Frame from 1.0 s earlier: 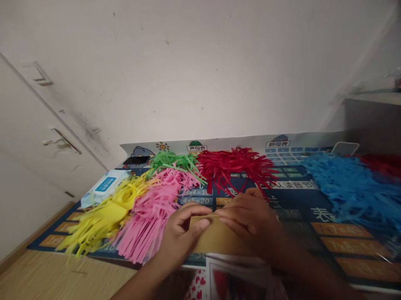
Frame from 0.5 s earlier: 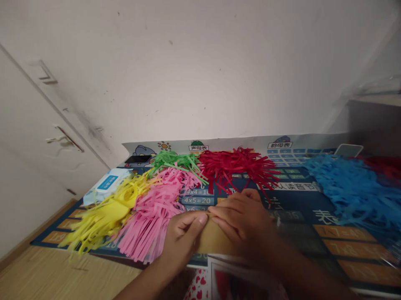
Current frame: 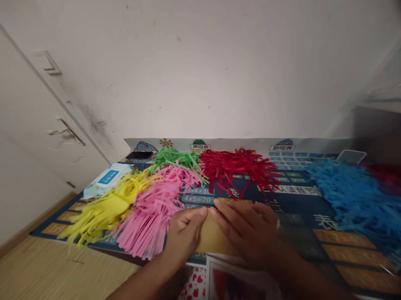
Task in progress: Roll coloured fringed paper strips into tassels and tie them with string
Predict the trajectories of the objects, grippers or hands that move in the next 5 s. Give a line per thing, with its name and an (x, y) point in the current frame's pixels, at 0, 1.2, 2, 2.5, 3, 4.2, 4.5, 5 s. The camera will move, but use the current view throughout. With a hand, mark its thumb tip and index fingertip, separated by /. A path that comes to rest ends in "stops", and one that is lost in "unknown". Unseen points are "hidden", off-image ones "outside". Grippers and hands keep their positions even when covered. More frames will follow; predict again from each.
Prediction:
tan glossy paper sheet: (217, 228) (225, 231) (226, 224) (228, 225) (250, 184) (278, 192) stops
white printed picture leaflet: (236, 278) (236, 278) (236, 278) (236, 278) (244, 285) outside outside outside
left hand: (205, 208)/(202, 230) (219, 217)/(220, 221) (219, 223)/(224, 228) (214, 221)/(221, 226) (242, 277)/(242, 245) outside outside outside
right hand: (227, 227)/(211, 211) (229, 214)/(232, 180) (232, 219)/(232, 186) (236, 221)/(237, 185) (285, 176)/(326, 163) outside outside outside

